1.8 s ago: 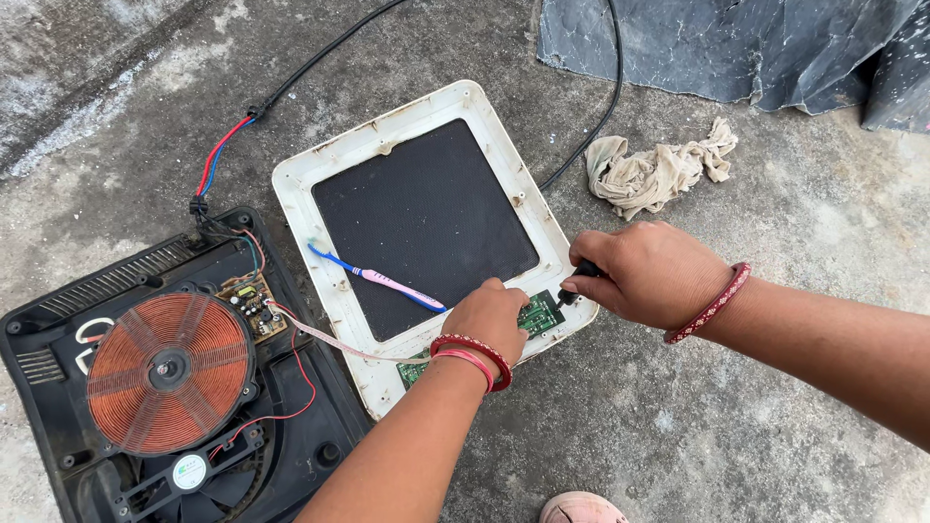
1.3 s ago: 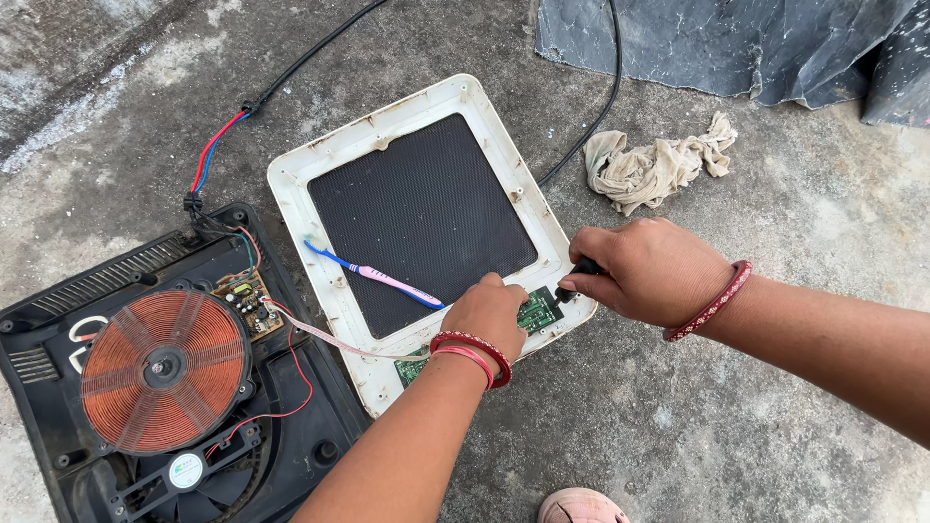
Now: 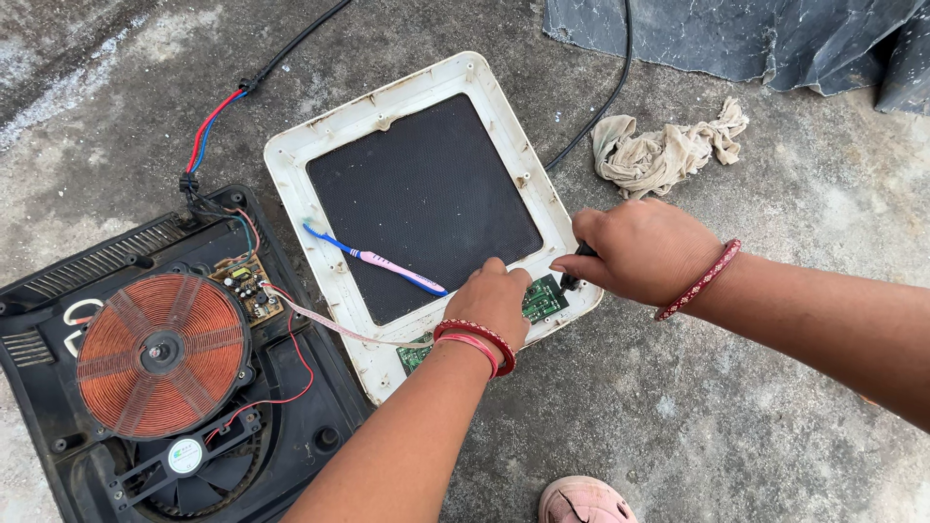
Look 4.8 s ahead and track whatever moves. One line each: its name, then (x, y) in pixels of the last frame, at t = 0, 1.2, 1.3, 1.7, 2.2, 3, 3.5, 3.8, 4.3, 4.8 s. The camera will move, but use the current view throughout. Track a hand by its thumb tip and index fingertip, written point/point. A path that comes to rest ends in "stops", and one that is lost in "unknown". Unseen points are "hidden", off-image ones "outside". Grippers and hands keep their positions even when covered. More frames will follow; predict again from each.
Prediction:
black-handled screwdriver: (578, 263) (576, 273) (570, 273) (581, 272) (581, 264) (574, 271) (572, 260) (572, 269) (536, 227) (505, 211)
left hand: (522, 328)/(522, 284) (542, 350)/(522, 289) (542, 349)/(522, 288) (538, 347)/(529, 277) (553, 327)/(547, 269) (569, 290)/(566, 249) (569, 285)/(559, 257) (575, 290)/(567, 263) (541, 247)/(536, 231) (514, 226)/(510, 221)
right hand: (559, 267)/(598, 247) (578, 277)/(583, 256) (587, 271)/(574, 273) (584, 267)/(616, 250) (580, 276)/(587, 234) (573, 260)/(606, 244) (566, 279)/(549, 248) (575, 271)/(558, 254) (589, 224)/(581, 216) (568, 289)/(559, 284)

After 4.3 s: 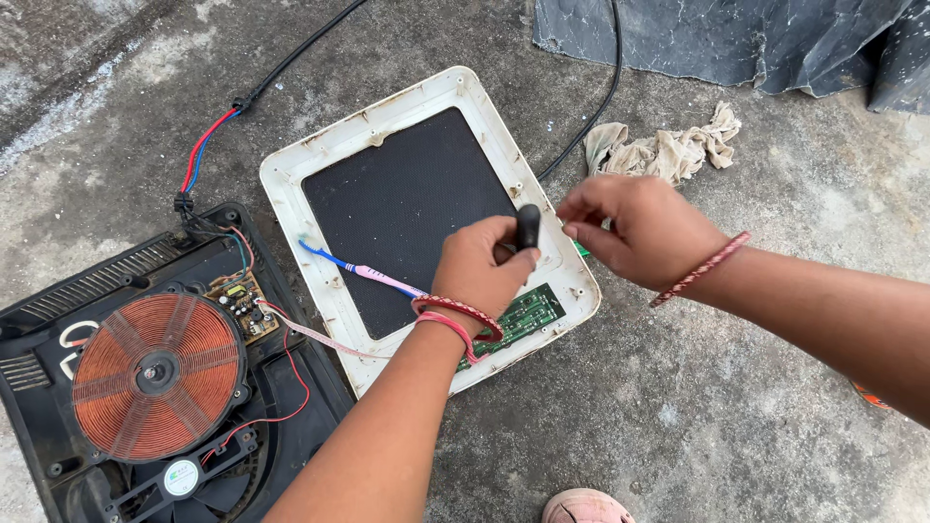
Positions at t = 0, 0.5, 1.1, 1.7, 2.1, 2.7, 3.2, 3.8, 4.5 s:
black-handled screwdriver: (527, 235) (496, 220) (516, 227) (524, 238) (536, 247) (564, 251) (552, 263) (538, 278) (542, 276)
left hand: (533, 255)/(528, 239) (506, 235)/(501, 230) (525, 246)/(520, 240) (536, 256)/(531, 252) (544, 266)/(537, 252) (526, 291)/(522, 250) (519, 314)/(515, 274) (522, 309)/(520, 271) (526, 302)/(528, 266)
right hand: (581, 232)/(572, 224) (562, 296)/(553, 291) (608, 251)/(611, 246) (637, 286)/(631, 286) (599, 229)/(611, 224) (564, 264)/(563, 241) (553, 273)/(554, 250) (535, 288)/(552, 266) (548, 290)/(519, 244)

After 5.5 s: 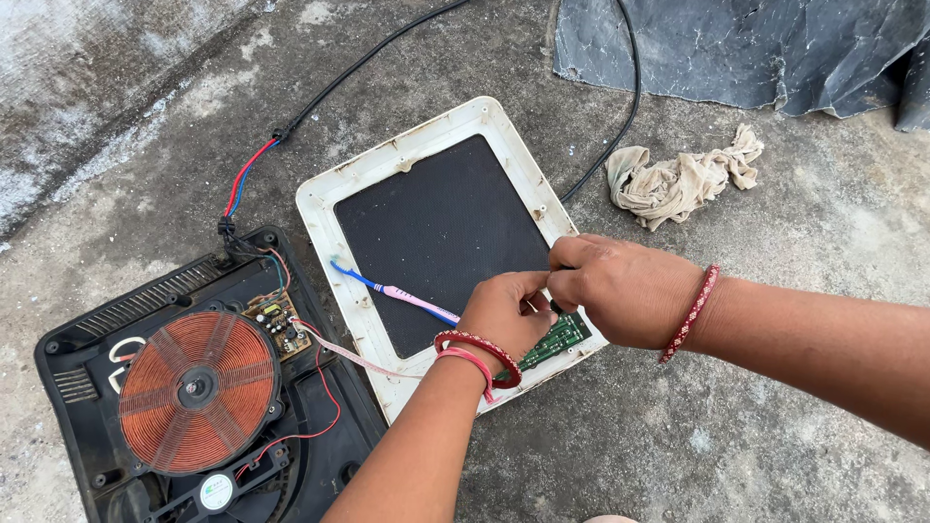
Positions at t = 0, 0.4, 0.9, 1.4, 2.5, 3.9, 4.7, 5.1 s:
black-handled screwdriver: (557, 301) (563, 286) (551, 288) (491, 262) (513, 270) (563, 297) (563, 331) (558, 348)
left hand: (550, 317)/(560, 292) (565, 312)/(564, 292) (561, 310)/(545, 291) (517, 269)/(501, 275) (537, 280)/(522, 281) (553, 344)/(535, 310) (467, 367)/(473, 356) (464, 370)/(468, 359)
right hand: (585, 299)/(566, 300) (559, 301)/(591, 283) (589, 298)/(543, 276) (565, 329)/(561, 315) (641, 294)/(642, 290) (559, 314)/(565, 292) (559, 350)/(554, 325) (556, 367)/(548, 337)

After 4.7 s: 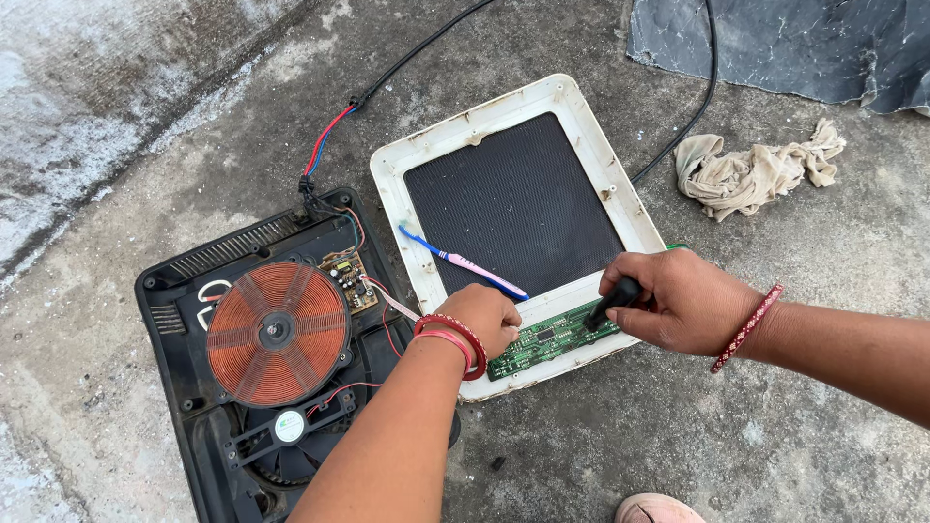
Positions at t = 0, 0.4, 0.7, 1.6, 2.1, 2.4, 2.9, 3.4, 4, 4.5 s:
black-handled screwdriver: (613, 301) (607, 317) (596, 319) (575, 320) (563, 336) (563, 333) (576, 303) (557, 307) stops
left hand: (512, 335)/(517, 326) (509, 337)/(512, 329) (509, 347)/(517, 318) (535, 349)/(548, 323) (529, 349)/(545, 328) (533, 347)/(550, 323) (571, 348)/(570, 330) (562, 344)/(570, 316) (564, 349)/(566, 313) (568, 353)/(563, 323)
right hand: (608, 318)/(604, 295) (605, 334)/(597, 307) (593, 338)/(588, 309) (580, 337)/(569, 316) (602, 335)/(564, 332) (609, 329)/(566, 328) (576, 322)/(601, 294) (584, 320)/(563, 324) (585, 315)/(567, 313) (577, 321)/(551, 299)

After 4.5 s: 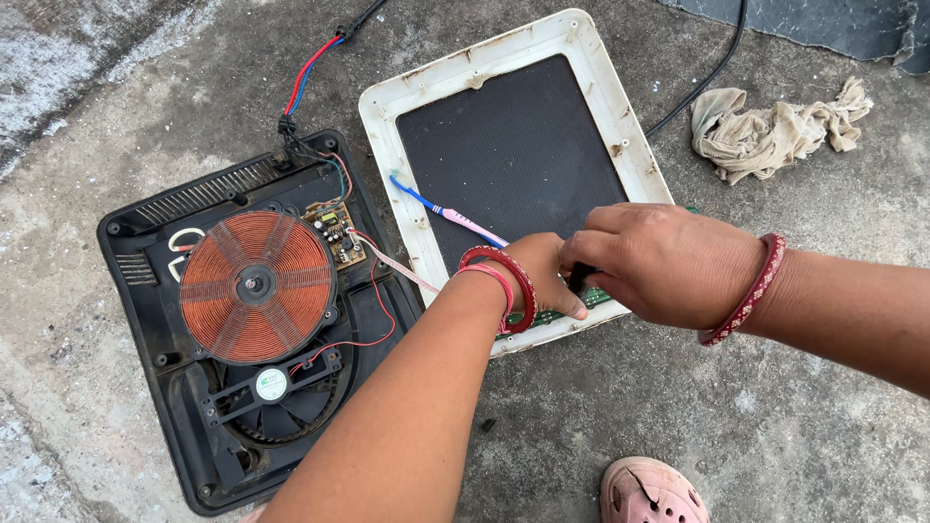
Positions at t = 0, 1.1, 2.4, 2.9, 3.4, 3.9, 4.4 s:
black-handled screwdriver: (580, 275) (554, 202) (597, 227) (599, 238) (611, 224) (568, 261) (532, 285)
left hand: (581, 321)/(577, 290) (577, 225)/(575, 214) (622, 252)/(613, 234) (602, 286)/(586, 258) (513, 319)/(520, 279) (509, 292)/(511, 286) (511, 292)/(509, 286)
right hand: (599, 288)/(572, 264) (584, 313)/(580, 306) (705, 266)/(701, 265) (613, 246)/(610, 222) (614, 213)/(629, 210) (571, 274)/(574, 244) (535, 301)/(533, 276)

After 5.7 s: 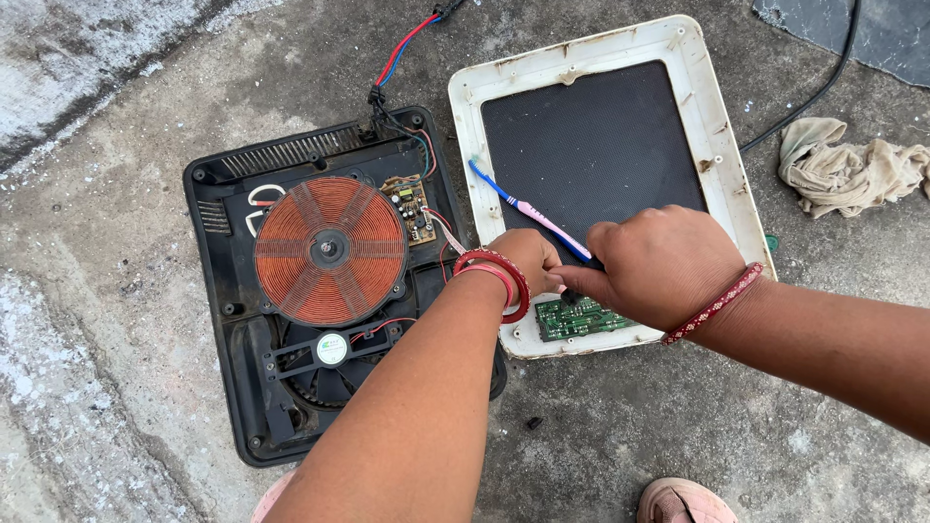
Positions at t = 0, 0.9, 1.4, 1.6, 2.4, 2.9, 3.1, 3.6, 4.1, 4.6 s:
black-handled screwdriver: (578, 286) (581, 277) (566, 300) (567, 298) (571, 292) (580, 292) (577, 292) (590, 292) (644, 258) (641, 153)
left hand: (562, 289)/(558, 290) (561, 291)/(558, 288) (559, 287)/(551, 286) (553, 292)/(551, 287) (560, 290)/(553, 289) (563, 292)/(555, 290) (561, 293)/(553, 288) (562, 292)/(558, 288) (549, 290)/(572, 281) (635, 189)/(638, 158)
right hand: (558, 278)/(615, 269) (557, 288)/(603, 267) (569, 305)/(566, 279) (580, 301)/(550, 291) (587, 295)/(589, 277) (575, 291)/(610, 266) (592, 291)/(583, 274) (590, 286)/(621, 271) (668, 268)/(658, 255) (654, 168)/(664, 132)

